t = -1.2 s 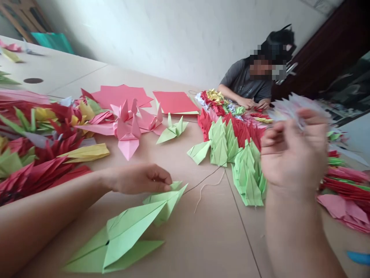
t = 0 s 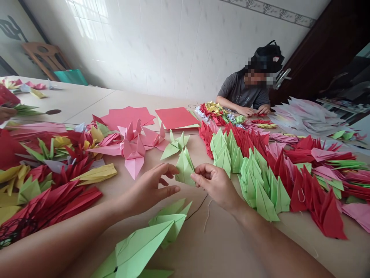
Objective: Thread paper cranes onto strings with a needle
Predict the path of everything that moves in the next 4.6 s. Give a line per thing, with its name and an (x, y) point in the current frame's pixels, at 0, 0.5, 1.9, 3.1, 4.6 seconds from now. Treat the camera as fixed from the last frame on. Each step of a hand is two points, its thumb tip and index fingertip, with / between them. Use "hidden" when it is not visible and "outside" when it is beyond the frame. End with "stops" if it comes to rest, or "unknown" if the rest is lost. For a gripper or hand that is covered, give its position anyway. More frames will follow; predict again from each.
green paper crane: (186, 169) (182, 170) (164, 156) (177, 171) (176, 166)
needle with black thread: (203, 197) (202, 198) (182, 180) (191, 188) (189, 190)
left hand: (180, 186)/(177, 176) (174, 174)/(171, 170) (166, 159)/(166, 160) (165, 182)/(178, 184) (164, 158)/(167, 163)
right hand: (190, 173)/(194, 177) (190, 173)/(193, 180) (183, 186)/(185, 191) (187, 178)/(188, 184) (186, 181)/(187, 185)

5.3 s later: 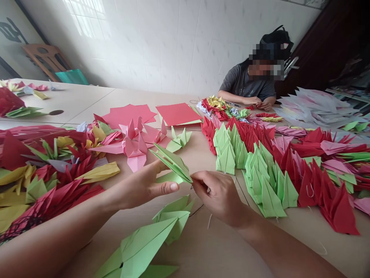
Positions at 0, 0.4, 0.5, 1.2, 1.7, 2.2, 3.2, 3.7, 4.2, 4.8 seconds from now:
green paper crane: (174, 164) (170, 168) (169, 168) (155, 161) (174, 184) (177, 182) (172, 172) (164, 161) stops
needle with black thread: (191, 185) (187, 184) (186, 184) (189, 166) (186, 176) (189, 171) (195, 181) (191, 164) (183, 176) (183, 177)
left hand: (180, 185)/(188, 171) (184, 186)/(187, 174) (184, 185)/(186, 173) (176, 169)/(168, 162) (180, 189)/(182, 169) (184, 190)/(181, 172) (184, 173)/(178, 173) (163, 147)/(173, 155) (161, 147)/(173, 156) (162, 149)/(171, 159)
right hand: (195, 177)/(191, 186) (187, 182)/(187, 190) (184, 183)/(185, 191) (195, 176)/(185, 176) (185, 187)/(181, 193) (190, 184)/(187, 191) (198, 164)/(202, 174) (194, 171)/(194, 165) (191, 183)/(189, 187) (193, 184)/(190, 190)

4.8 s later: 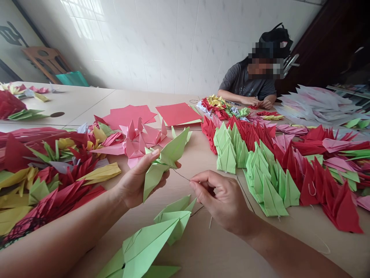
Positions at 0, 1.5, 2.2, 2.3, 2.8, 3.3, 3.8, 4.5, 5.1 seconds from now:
green paper crane: (165, 160) (167, 162) (174, 175) (178, 176) (179, 181) (179, 181) (178, 182) (177, 179) (178, 175)
needle with black thread: (184, 177) (184, 177) (189, 191) (190, 197) hidden hidden hidden (194, 200) (193, 198)
left hand: (162, 149)/(172, 159) (166, 154)/(173, 162) (184, 187)/(175, 170) (185, 193)/(175, 173) (184, 204)/(174, 174) (185, 204)/(174, 178) (186, 209)/(177, 179) (181, 197)/(175, 172) (184, 193)/(179, 165)
right hand: (193, 184)/(191, 190) (197, 182)/(194, 190) (190, 185)/(188, 191) (189, 187)/(190, 196) (192, 187)/(193, 201) (192, 189)/(193, 202) (193, 190)/(195, 202) (194, 187)/(191, 195) (193, 184)/(193, 191)

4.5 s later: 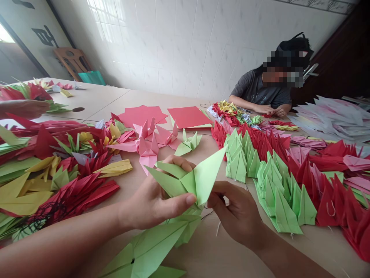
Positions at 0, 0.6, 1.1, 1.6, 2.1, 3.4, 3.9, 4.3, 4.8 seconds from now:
green paper crane: (192, 181) (193, 177) (191, 175) (196, 172) (199, 176) (197, 179) (184, 164) (187, 167) (194, 170)
needle with black thread: (207, 204) (206, 201) (206, 202) (210, 203) (207, 209) (207, 204) (201, 184) (202, 183) (204, 187)
left hand: (198, 199)/(190, 174) (200, 196)/(194, 168) (200, 191)/(192, 168) (194, 178)/(198, 165) (193, 183)/(176, 164) (202, 201)/(193, 173) (188, 169)/(188, 161) (187, 161)/(184, 169) (191, 170)/(191, 170)
right hand: (207, 191)/(205, 198) (207, 187)/(206, 195) (205, 186)/(204, 193) (207, 179)/(208, 187) (208, 184)/(204, 190) (210, 185)/(207, 191) (201, 194)/(196, 182) (203, 188)/(204, 187) (206, 191)/(207, 198)

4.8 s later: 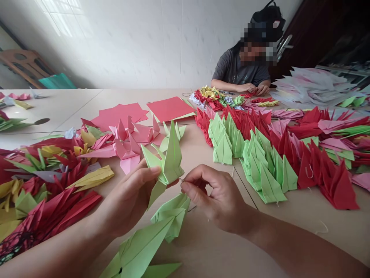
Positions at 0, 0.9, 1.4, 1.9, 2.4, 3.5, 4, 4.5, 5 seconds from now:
green paper crane: (168, 166) (173, 167) (173, 168) (173, 170) (172, 171) (170, 165) (180, 174) (178, 170) (177, 167)
needle with black thread: (182, 181) (183, 180) (181, 184) (183, 184) (185, 184) (181, 192) (186, 180) (187, 174) (187, 175)
left hand: (162, 167)/(166, 166) (170, 163)/(180, 165) (170, 165)/(181, 163) (170, 165)/(181, 155) (172, 168)/(180, 156) (171, 177)/(168, 163) (173, 183)/(175, 176) (171, 181)/(174, 172) (170, 178)/(171, 168)
right hand: (184, 185)/(186, 192) (190, 186)/(184, 190) (193, 194)/(182, 195) (192, 196)/(182, 194) (192, 194)/(182, 193) (189, 181)/(188, 176) (185, 173)/(186, 179) (193, 171)/(192, 180) (199, 176)/(195, 181)

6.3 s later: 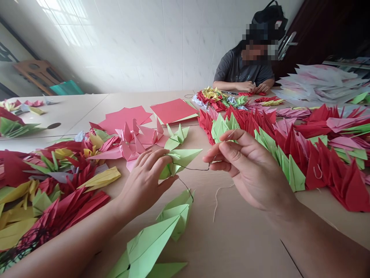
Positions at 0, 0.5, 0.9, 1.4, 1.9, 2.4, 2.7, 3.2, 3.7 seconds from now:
green paper crane: (178, 161) (181, 172) (183, 167) (181, 169) (186, 180) (189, 186) (191, 189) (192, 200) (231, 264)
green paper crane: (179, 209) (179, 209) (179, 209) (179, 209) (179, 209) (179, 209) (179, 209) (176, 208) (190, 229)
needle with black thread: (211, 160) (213, 151) (206, 159) (208, 157) (206, 159) (207, 158) (206, 160) (239, 150) (265, 164)
left hand: (174, 172)/(173, 162) (186, 193)/(181, 174) (178, 187)/(187, 186) (175, 179)/(181, 183) (166, 160)/(168, 164) (168, 162)/(170, 167) (187, 189)/(182, 157) (188, 181)/(188, 182) (187, 208)/(186, 172)
right hand: (220, 142)/(223, 142) (202, 157)/(206, 160) (195, 167)/(198, 170) (198, 163)/(200, 167) (200, 157)/(203, 161) (205, 152)/(206, 157) (214, 146)/(208, 149) (284, 114)/(273, 120) unknown

